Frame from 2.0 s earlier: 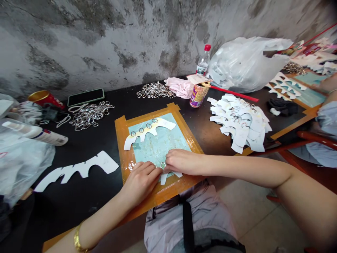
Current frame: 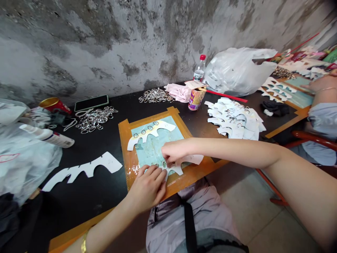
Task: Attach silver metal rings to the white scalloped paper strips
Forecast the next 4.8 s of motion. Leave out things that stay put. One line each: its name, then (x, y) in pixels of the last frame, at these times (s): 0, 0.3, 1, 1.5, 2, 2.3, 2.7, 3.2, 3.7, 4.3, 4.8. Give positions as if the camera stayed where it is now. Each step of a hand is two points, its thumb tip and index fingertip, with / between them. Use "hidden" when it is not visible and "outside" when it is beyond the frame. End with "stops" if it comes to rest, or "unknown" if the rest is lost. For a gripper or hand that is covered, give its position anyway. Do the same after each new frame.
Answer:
white scalloped strip with metal rings: (175, 167) (175, 166) (174, 168) (175, 167) (173, 166) (167, 171) (167, 170) (167, 170) (170, 164) (169, 166) (168, 167)
left hand: (165, 181)/(168, 175) (165, 180)/(170, 171) (165, 180)/(170, 170) (165, 182)/(170, 169) (164, 182)/(169, 173) (159, 168)/(162, 165) (161, 162)/(161, 163) (160, 165)/(160, 169) (158, 170)/(163, 173) (161, 164)/(161, 169) (162, 163)/(162, 164)
right hand: (170, 163)/(173, 165) (169, 160)/(172, 162) (169, 164)/(169, 164) (174, 162)/(171, 164) (170, 168)/(164, 167) (167, 170)/(167, 170) (167, 174)/(165, 172) (168, 175)/(166, 173) (168, 176)/(166, 174) (164, 173)/(168, 174) (165, 170)/(167, 172)

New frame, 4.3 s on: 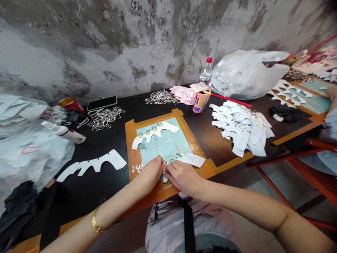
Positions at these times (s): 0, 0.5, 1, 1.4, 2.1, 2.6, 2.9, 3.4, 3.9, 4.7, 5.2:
white scalloped strip with metal rings: (171, 167) (169, 168) (167, 172) (166, 172) (168, 170) (168, 171) (169, 168) (173, 164) stops
left hand: (163, 164)/(163, 169) (164, 164)/(164, 164) (163, 165)/(162, 163) (162, 162)/(163, 163) (168, 165)/(164, 163) (163, 165)/(159, 159) (163, 167)/(162, 160) (163, 167)/(164, 160) (162, 164)/(163, 159) (161, 168)/(160, 160) (159, 169)/(160, 159)
right hand: (165, 174)/(168, 174) (166, 170)/(168, 173) (167, 173)/(167, 172) (169, 169)/(168, 171) (170, 176)/(166, 173) (173, 174)/(167, 171) (170, 176)/(166, 171) (167, 178)/(165, 172) stops

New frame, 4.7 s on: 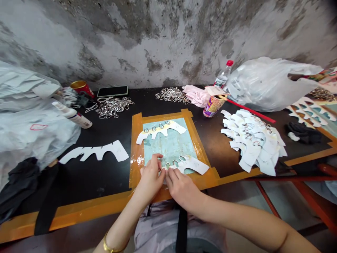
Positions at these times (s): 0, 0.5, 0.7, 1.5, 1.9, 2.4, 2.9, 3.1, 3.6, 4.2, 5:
white scalloped strip with metal rings: (173, 168) (174, 168) (174, 169) (171, 169) (173, 170) (173, 171) (169, 171) (168, 171) (166, 170) (167, 175) (169, 174)
left hand: (163, 168)/(164, 160) (161, 169)/(163, 159) (161, 168)/(165, 158) (163, 160)/(161, 164) (166, 164)/(164, 169) (161, 167)/(160, 172) (162, 168)/(163, 165) (162, 168)/(164, 167) (158, 166)/(164, 162) (161, 170)/(165, 166) (163, 172)/(165, 174)
right hand: (171, 180)/(166, 173) (169, 180)/(165, 173) (169, 181)/(165, 173) (171, 182)/(166, 172) (170, 182)/(166, 173) (171, 182)/(165, 172) (171, 177)/(169, 175) (171, 175)/(169, 175) (170, 174)/(167, 173) (167, 174)/(169, 173) (172, 173)/(168, 174)

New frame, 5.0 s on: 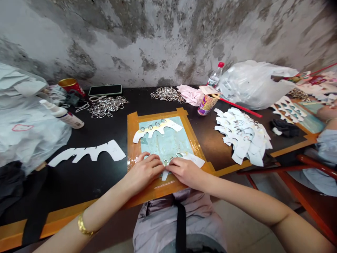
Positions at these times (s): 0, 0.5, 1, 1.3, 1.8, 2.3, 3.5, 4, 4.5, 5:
left hand: (161, 169)/(164, 171) (158, 169)/(164, 171) (160, 172)/(166, 172) (158, 174)/(166, 172) (162, 170)/(165, 168) (165, 167)/(161, 174) (161, 176)/(166, 172) (161, 178)/(166, 173) (159, 178)/(168, 173) (164, 179)/(169, 174)
right hand: (170, 169)/(166, 171) (172, 174)/(169, 172) (171, 170)/(173, 172) (171, 170)/(172, 170) (170, 166)/(171, 165) (168, 171)/(169, 166) (172, 176)/(169, 171) (168, 179)/(167, 173) (174, 164)/(171, 164) (169, 164)/(170, 164)

